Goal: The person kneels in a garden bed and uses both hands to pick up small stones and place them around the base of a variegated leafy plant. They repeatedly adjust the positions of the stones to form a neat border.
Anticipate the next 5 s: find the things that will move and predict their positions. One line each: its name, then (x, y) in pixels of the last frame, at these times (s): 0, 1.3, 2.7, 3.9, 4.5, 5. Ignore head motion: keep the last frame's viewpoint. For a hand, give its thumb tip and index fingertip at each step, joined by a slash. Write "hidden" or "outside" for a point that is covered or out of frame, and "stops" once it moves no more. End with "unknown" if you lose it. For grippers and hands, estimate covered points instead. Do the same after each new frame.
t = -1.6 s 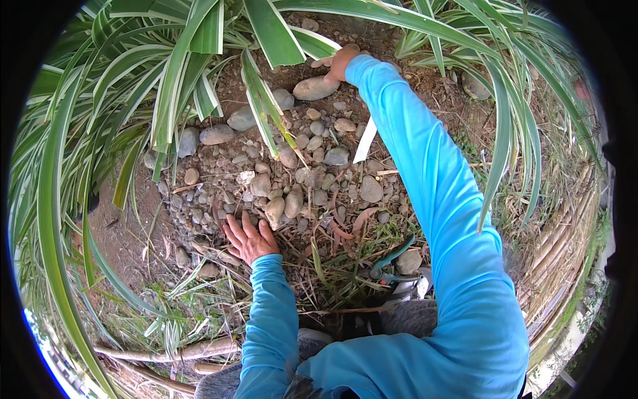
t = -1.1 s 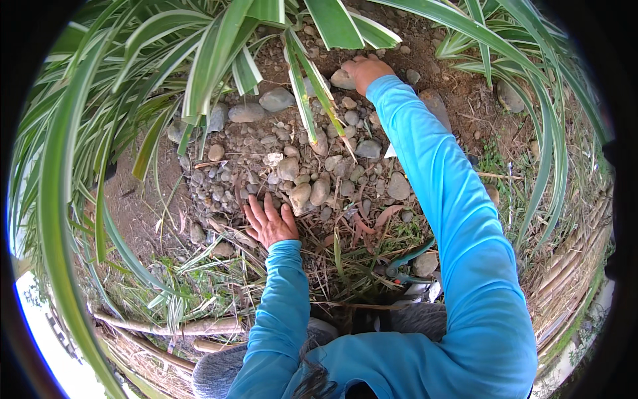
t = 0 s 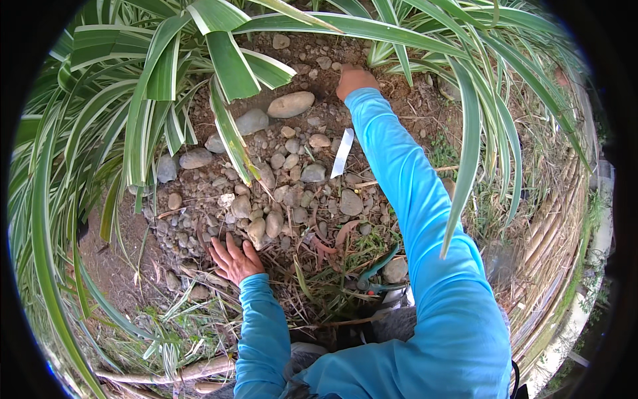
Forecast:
machete with wooden handle: (364, 132) (364, 132) (364, 132) (364, 132) (364, 132) (403, 157)
small round tan pebble: (324, 63) (309, 49) (275, 119) (238, 132) (239, 143) (239, 143)
right hand: (343, 83)/(346, 70) (312, 63)/(309, 45) (269, 92)/(270, 84) (238, 140)/(236, 129) (295, 119)/(307, 114) (411, 186)/(416, 166)

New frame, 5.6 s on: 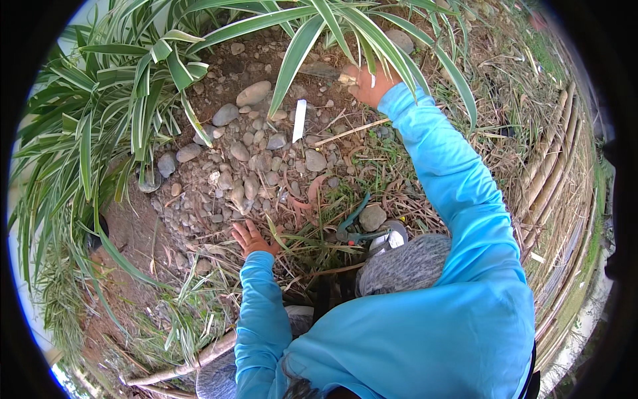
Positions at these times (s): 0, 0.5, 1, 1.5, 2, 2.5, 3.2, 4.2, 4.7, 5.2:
machete with wooden handle: (329, 73) hidden hidden hidden hidden (344, 122) (351, 136) stops
angular tan stone: (410, 137) (410, 137) (410, 137) (410, 137) (410, 137) (410, 137) (410, 137) (407, 136) (311, 72) (302, 66)
right hand: (353, 80)/(353, 59) (322, 50)/(323, 45) (342, 58)/(344, 48) (322, 62)/(324, 54) (311, 65)/(317, 59) (374, 148)/(380, 128) (431, 110)/(434, 107) (404, 128)/(396, 106) (318, 61)/(324, 66) (304, 54)/(318, 58)

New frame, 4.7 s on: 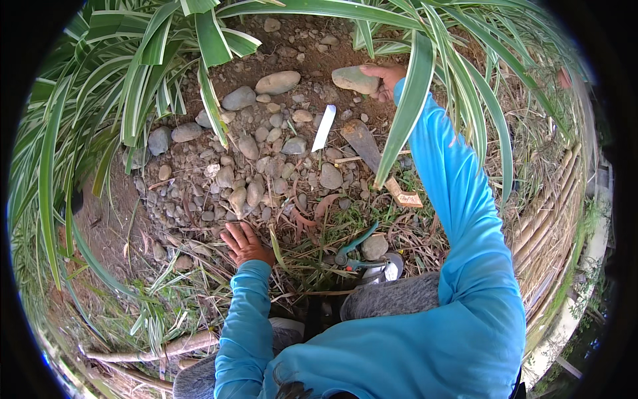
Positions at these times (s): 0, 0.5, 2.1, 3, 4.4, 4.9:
machete with wooden handle: (370, 155) (370, 155) (370, 155) (372, 161) (362, 196) (362, 196)
angular tan stone: (356, 80) (342, 67) (321, 70) stops
pair of oblong beige stones: (246, 197) (246, 197) (246, 197) (246, 197) (236, 210) (230, 215)
left hand: (274, 250)/(240, 222) (278, 252)/(240, 226) (280, 250)/(242, 225) (131, 284)/(121, 283) outside/(151, 388) outside/(160, 381)
right hand: (361, 67)/(363, 73) (343, 53)/(355, 61) (376, 85)/(374, 73) (391, 196)/(400, 174) (259, 208)/(241, 208) (254, 205)/(235, 200)

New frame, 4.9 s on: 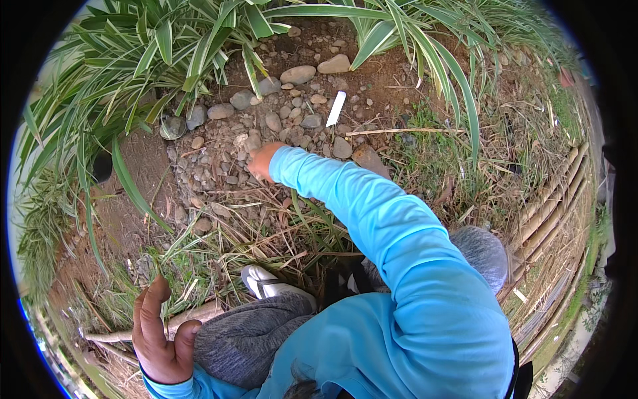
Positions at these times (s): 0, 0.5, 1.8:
pair of oblong beige stones: (255, 160) (356, 104) (304, 138)
right hand: (274, 173)/(258, 169) (351, 124)/(339, 111) (249, 141)/(246, 135)

